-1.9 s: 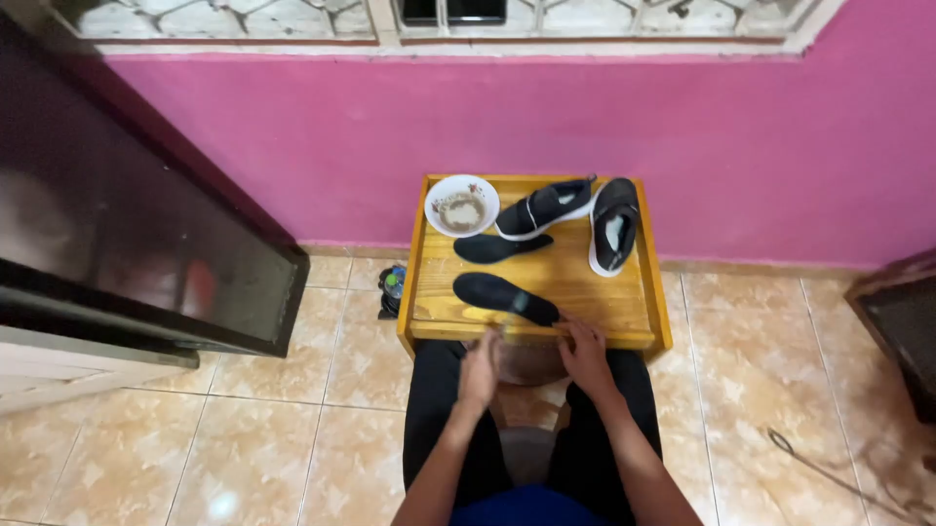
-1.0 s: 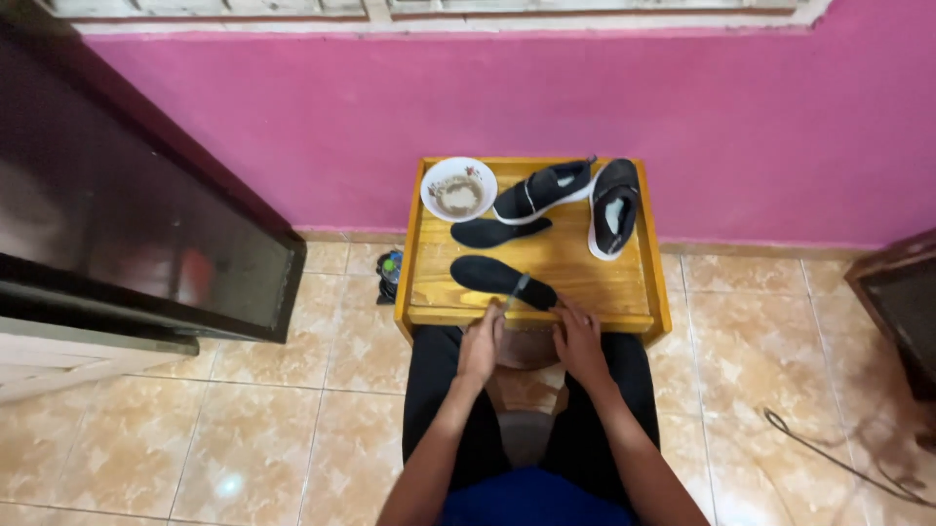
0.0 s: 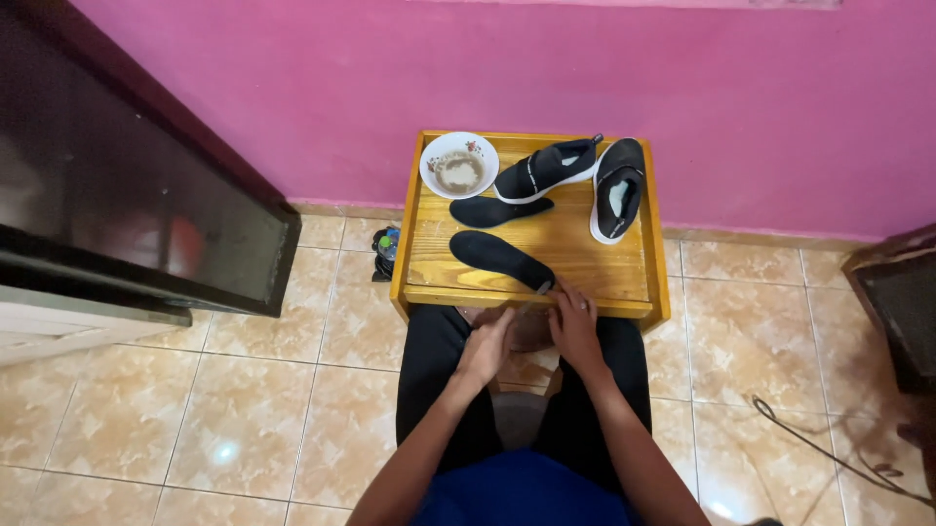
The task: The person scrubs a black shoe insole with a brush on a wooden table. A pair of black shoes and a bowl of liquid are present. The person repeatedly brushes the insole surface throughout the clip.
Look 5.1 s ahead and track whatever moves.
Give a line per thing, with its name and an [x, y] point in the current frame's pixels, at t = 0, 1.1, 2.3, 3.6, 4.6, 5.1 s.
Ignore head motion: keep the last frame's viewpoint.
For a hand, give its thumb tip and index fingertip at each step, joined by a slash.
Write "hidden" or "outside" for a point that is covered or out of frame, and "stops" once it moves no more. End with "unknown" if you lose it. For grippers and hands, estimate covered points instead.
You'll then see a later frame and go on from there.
small toothbrush: [522, 302] [485, 278] [497, 288] [482, 278] [484, 295] [470, 278]
left hand: [512, 327]/[516, 317] [481, 306]/[487, 285] [492, 311]/[494, 306] [478, 301]/[476, 284] [477, 322]/[483, 314] [466, 297]/[470, 291]
right hand: [552, 307]/[546, 294] [549, 308]/[533, 287] [552, 276]/[549, 274] [546, 283]/[551, 271] [550, 286]/[548, 278] [553, 287]/[551, 278]

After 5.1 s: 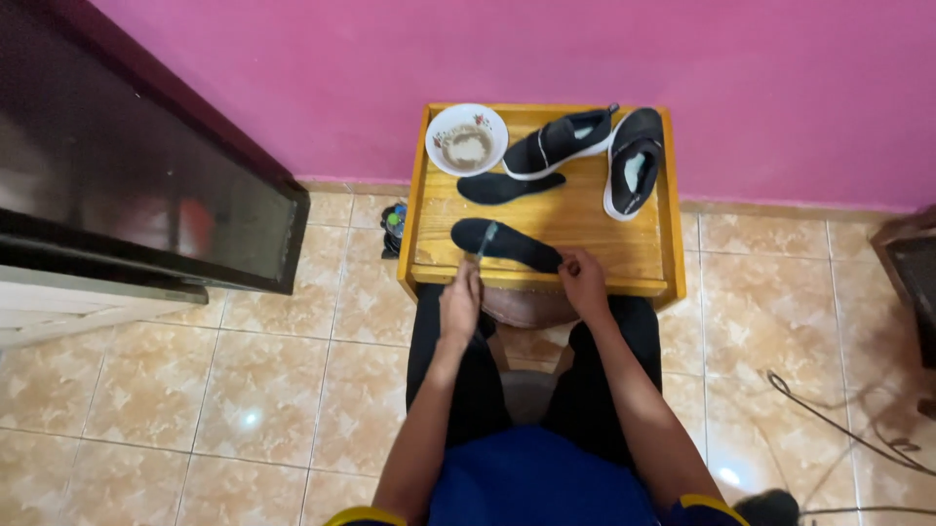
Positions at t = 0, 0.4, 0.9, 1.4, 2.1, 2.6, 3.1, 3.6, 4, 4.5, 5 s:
small toothbrush: [478, 254] [487, 257] [471, 254] [489, 268] [453, 262] [488, 269] [478, 254] [465, 249] [485, 269] [443, 258] [477, 259]
left hand: [475, 274]/[479, 268] [485, 280]/[490, 273] [468, 277]/[471, 272] [482, 292]/[486, 285] [450, 284]/[453, 279] [481, 289]/[486, 279] [473, 269]/[479, 265] [463, 271]/[463, 262] [479, 291]/[484, 283] [443, 281]/[446, 275] [473, 278]/[476, 263]
right hand: [565, 263]/[562, 254] [563, 263]/[563, 256] [565, 263]/[565, 263] [537, 285]/[537, 264] [540, 289]/[538, 265] [540, 294]/[536, 266] stops

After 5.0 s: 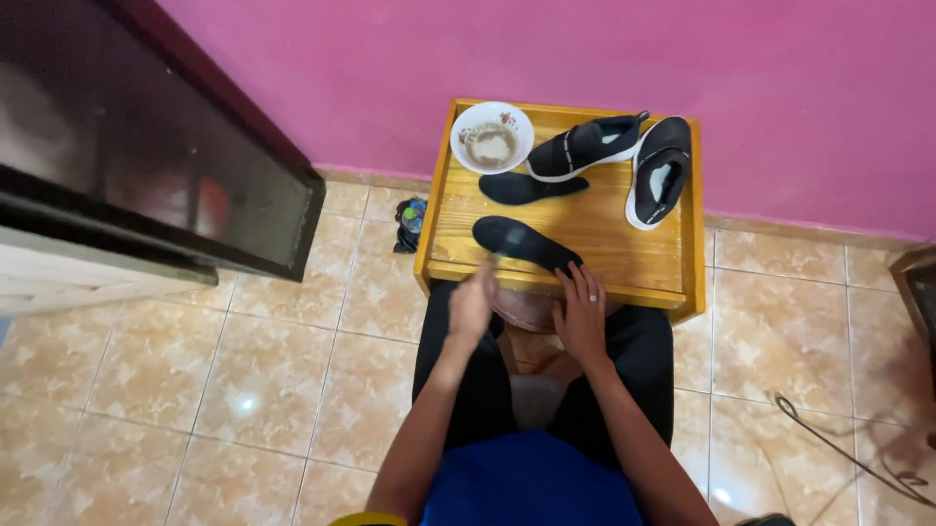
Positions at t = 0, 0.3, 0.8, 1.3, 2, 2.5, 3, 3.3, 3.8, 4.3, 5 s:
small toothbrush: [496, 259] [502, 259] [532, 270] [473, 256] [497, 270] [477, 255] [524, 268] [517, 263] [477, 261] [514, 275] [512, 276]
left hand: [491, 278]/[495, 263] [498, 277]/[504, 267] [523, 288]/[527, 280] [469, 278]/[468, 268] [488, 297]/[493, 279] [472, 274]/[472, 266] [522, 292]/[527, 282] [510, 287]/[518, 274] [475, 284]/[476, 279] [502, 299]/[505, 294] [502, 300]/[507, 291]

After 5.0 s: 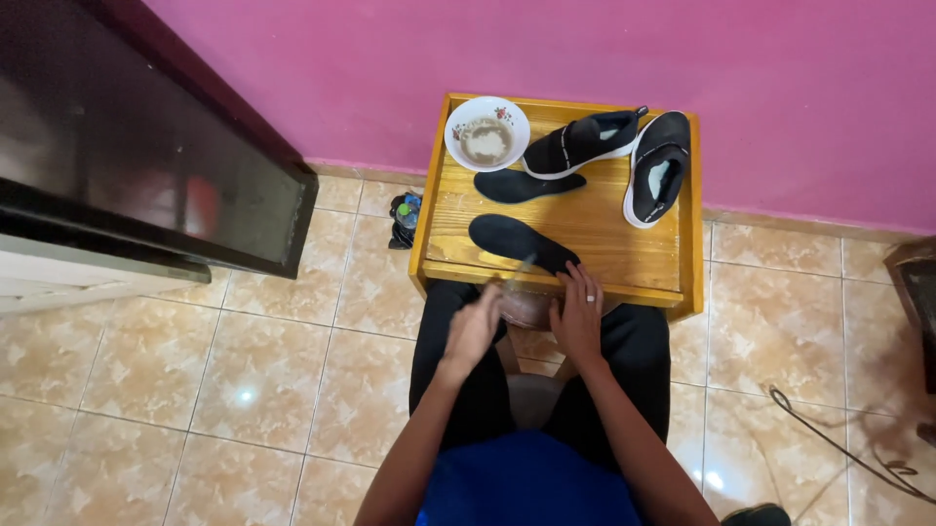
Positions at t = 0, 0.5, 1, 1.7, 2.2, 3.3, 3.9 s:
small toothbrush: [509, 279] [474, 255] [520, 270] [490, 252] [518, 267] [502, 268] [501, 278]
left hand: [499, 303]/[504, 294] [470, 281]/[471, 263] [511, 292]/[513, 279] [485, 272]/[489, 268] [509, 287]/[514, 279] [494, 296]/[497, 279] [495, 305]/[496, 301]

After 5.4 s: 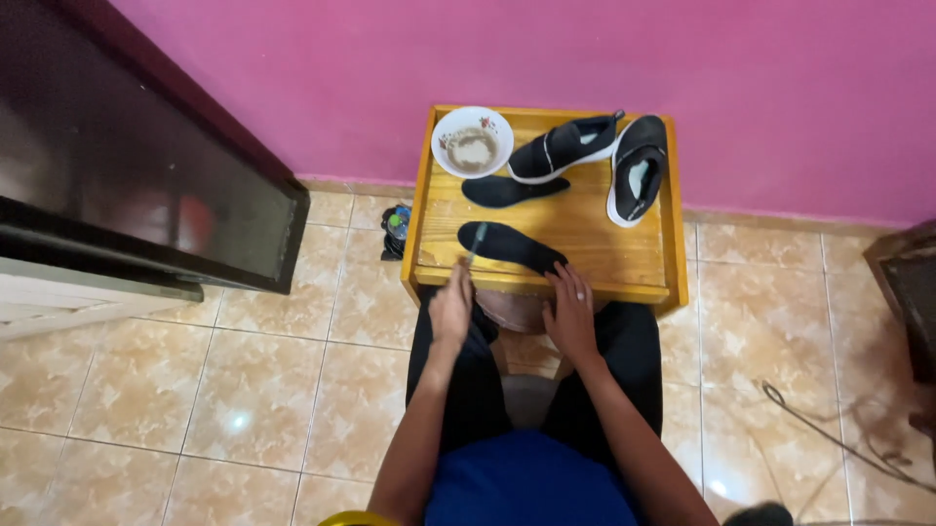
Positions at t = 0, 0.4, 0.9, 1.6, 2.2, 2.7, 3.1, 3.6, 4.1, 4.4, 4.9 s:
small toothbrush: [471, 254] [494, 273] [461, 256] [485, 266] [485, 277] [457, 259] [479, 262] [476, 249] [510, 268] [497, 269] [464, 263]
left hand: [466, 279]/[465, 265] [489, 299]/[491, 288] [457, 279]/[455, 260] [481, 288]/[484, 264] [478, 302]/[481, 289] [455, 281]/[456, 267] [473, 286]/[477, 266] [473, 269]/[473, 256] [507, 286]/[511, 279] [489, 289]/[495, 276] [461, 287]/[462, 270]

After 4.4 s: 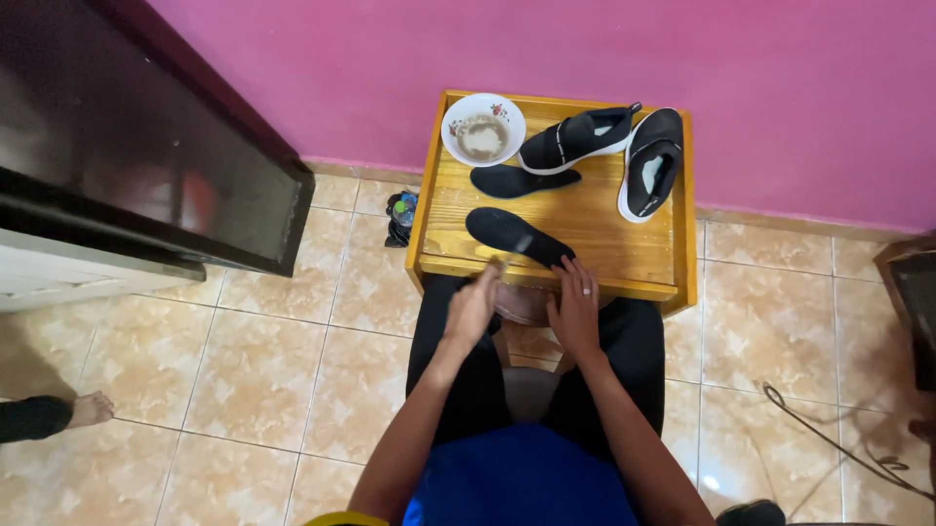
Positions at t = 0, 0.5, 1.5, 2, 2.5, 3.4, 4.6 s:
small toothbrush: [505, 262] [471, 254] [512, 265] [505, 254] [502, 261] [512, 257] [536, 273]
left hand: [496, 282]/[502, 268] [467, 279]/[468, 261] [504, 288]/[510, 276] [500, 275]/[503, 269] [494, 283]/[499, 275] [499, 279]/[508, 269] [527, 291]/[529, 280]
right hand: [552, 294]/[552, 268] [553, 291]/[552, 267] [555, 297]/[554, 269] [560, 287]/[568, 261] [572, 289]/[580, 255] [576, 289]/[586, 251] [560, 285]/[560, 271]

